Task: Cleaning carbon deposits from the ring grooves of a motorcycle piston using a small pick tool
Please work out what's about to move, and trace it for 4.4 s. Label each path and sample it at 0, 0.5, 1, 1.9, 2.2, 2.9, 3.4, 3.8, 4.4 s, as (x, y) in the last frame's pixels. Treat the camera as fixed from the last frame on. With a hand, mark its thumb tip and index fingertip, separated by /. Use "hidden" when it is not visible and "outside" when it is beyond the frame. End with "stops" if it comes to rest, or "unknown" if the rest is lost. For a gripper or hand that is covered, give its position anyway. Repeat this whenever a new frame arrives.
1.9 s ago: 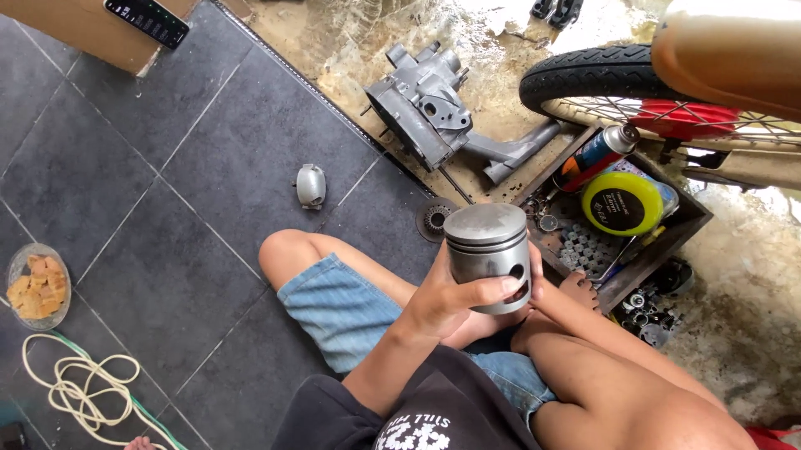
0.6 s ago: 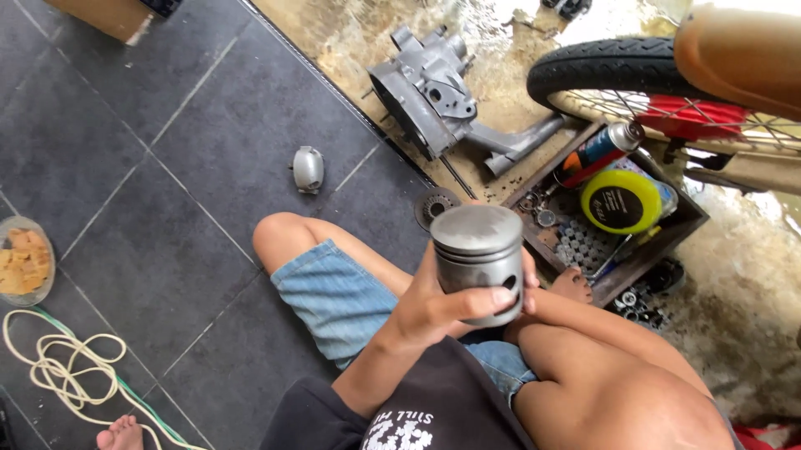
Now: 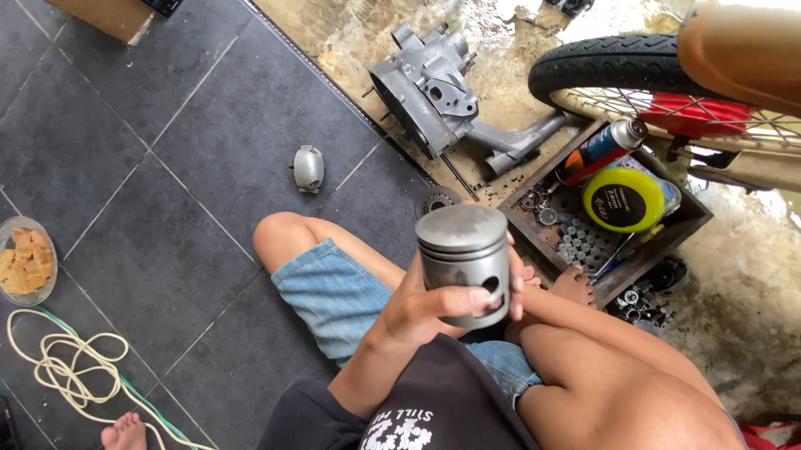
grey metal piston: (464, 264) (435, 233) (407, 192) (404, 167) (392, 189) (418, 201) (552, 229) (578, 248) (608, 257)
thin metal pick tool: hidden hidden hidden hidden hidden hidden (708, 247) (746, 239) (736, 271)
black bent metal tool: hidden hidden hidden (504, 150) (472, 210) (437, 210) (415, 210) stops
left hand: (477, 297)/(506, 236) (457, 259)/(478, 207) (423, 210)/(438, 165) (419, 183)/(431, 141) (407, 206)/(421, 159) (450, 214)/(448, 179) (584, 264)/(584, 206) (594, 258)/(614, 190) (630, 278)/(637, 197)
right hand: (544, 386)/(521, 352) (519, 204)/(510, 194) (464, 201)/(469, 196) (531, 177)/(543, 169) (473, 222)/(483, 223) (503, 189)/(505, 167) (676, 248)/(700, 176) outside/(729, 232) (721, 273)/outside

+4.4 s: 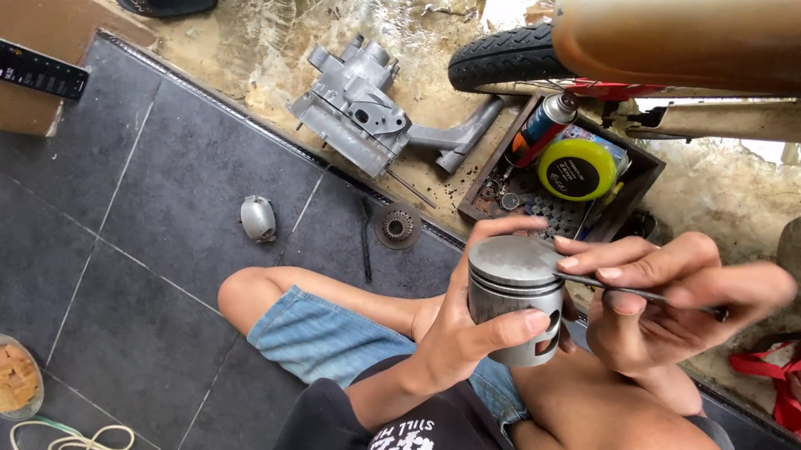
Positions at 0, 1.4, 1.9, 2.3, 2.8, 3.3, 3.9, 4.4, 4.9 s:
grey metal piston: (517, 297) (516, 313) (509, 300) (506, 295) (500, 287) (489, 282) (488, 299) (492, 302) (463, 273)
thin metal pick tool: (632, 292) (608, 320) (599, 311) (599, 305) (596, 299) (577, 292) (582, 297) (586, 307) (517, 255)
left hand: (535, 322)/(536, 223) (543, 343)/(519, 249) (544, 331)/(511, 245) (548, 328)/(505, 243) (546, 318)/(492, 235) (534, 310)/(482, 229) (516, 321)/(486, 235) (523, 331)/(495, 243) (493, 294)/(458, 219)
right hand: (618, 299)/(690, 285) (603, 343)/(652, 333) (590, 329)/(636, 318) (579, 319)/(628, 308) (568, 302)/(617, 299) (552, 296)/(596, 297) (566, 303)/(629, 310) (580, 335)/(622, 327) (515, 260)/(506, 227)

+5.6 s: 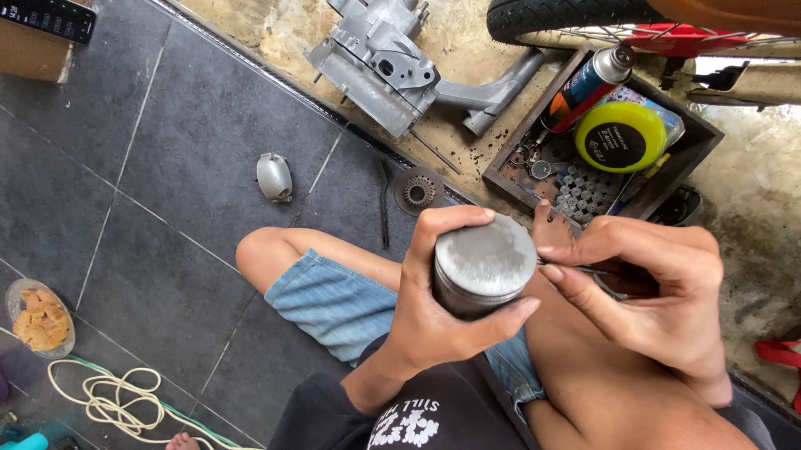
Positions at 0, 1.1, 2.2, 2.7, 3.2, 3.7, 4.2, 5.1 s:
grey metal piston: (483, 266) (482, 264) (465, 245) (472, 255) (470, 255) (471, 264) (473, 266) (473, 282)
thin metal pick tool: (595, 270) (592, 299) (573, 266) (583, 268) (580, 281) (585, 276) (574, 295) (586, 299)
left hand: (524, 307)/(483, 217) (505, 319)/(477, 214) (488, 249)/(470, 197) (490, 256)/(485, 206) (485, 257)/(481, 214) (481, 259)/(480, 214) (495, 264)/(485, 224) (484, 277)/(488, 233)
right hand: (553, 275)/(556, 270) (549, 314)/(640, 292) (516, 277)/(618, 265) (531, 265)/(649, 244) (526, 281)/(633, 281) (533, 275)/(629, 275) (529, 303)/(625, 298) (532, 290)/(627, 298)

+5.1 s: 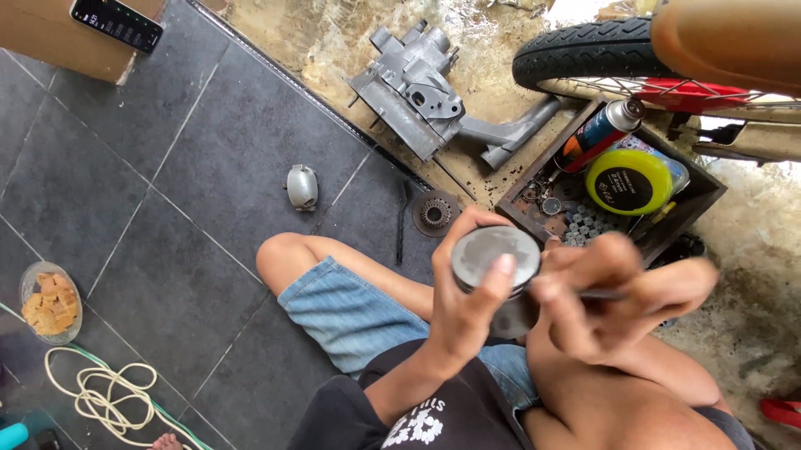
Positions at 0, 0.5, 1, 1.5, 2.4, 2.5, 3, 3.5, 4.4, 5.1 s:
grey metal piston: (497, 275) (492, 267) (499, 269) (497, 265) (490, 264) (493, 273) (500, 276) (513, 278) (509, 263) (508, 252)
thin metal pick tool: (601, 294) (601, 283) (599, 303) (598, 301) (608, 289) (614, 276) (612, 261) (640, 267) (635, 292) (607, 302)
left hand: (509, 268)/(513, 234) (509, 264)/(505, 230) (516, 271)/(515, 231) (515, 264)/(510, 226) (522, 271)/(499, 225) (516, 277)/(503, 230) (498, 256)/(522, 230) (509, 259)/(540, 235) (533, 270)/(526, 226) (527, 260)/(518, 214)
right hand: (551, 285)/(638, 292) (553, 274)/(636, 283) (552, 305)/(650, 312) (550, 291)/(638, 308) (566, 273)/(646, 296) (576, 259)/(656, 280) (568, 250)/(652, 257) (594, 261)/(682, 266) (579, 285)/(677, 286) (558, 296)/(644, 316)

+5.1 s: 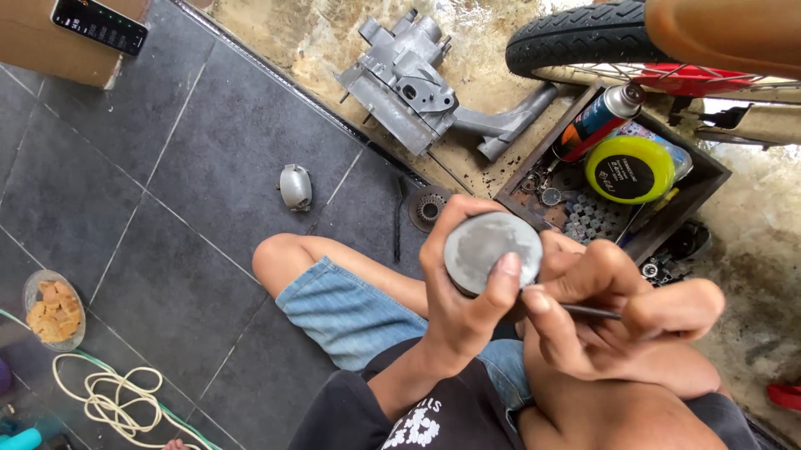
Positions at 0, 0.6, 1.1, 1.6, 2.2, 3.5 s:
grey metal piston: (493, 259) (486, 268) (491, 275) (516, 298) (512, 306) (477, 283)
thin metal pick tool: (595, 311) (617, 287) (611, 262) (652, 265) (663, 284) hidden
left hand: (513, 268)/(503, 219) (513, 277)/(493, 224) (483, 253)/(512, 224) (495, 242)/(553, 248) (504, 290)/(550, 265) (464, 261)/(510, 248)
right hand: (544, 305)/(632, 326) (588, 255)/(651, 277) (573, 246)/(659, 259) (625, 284)/(701, 262) (638, 287)/(707, 276) (646, 250)/(686, 232)

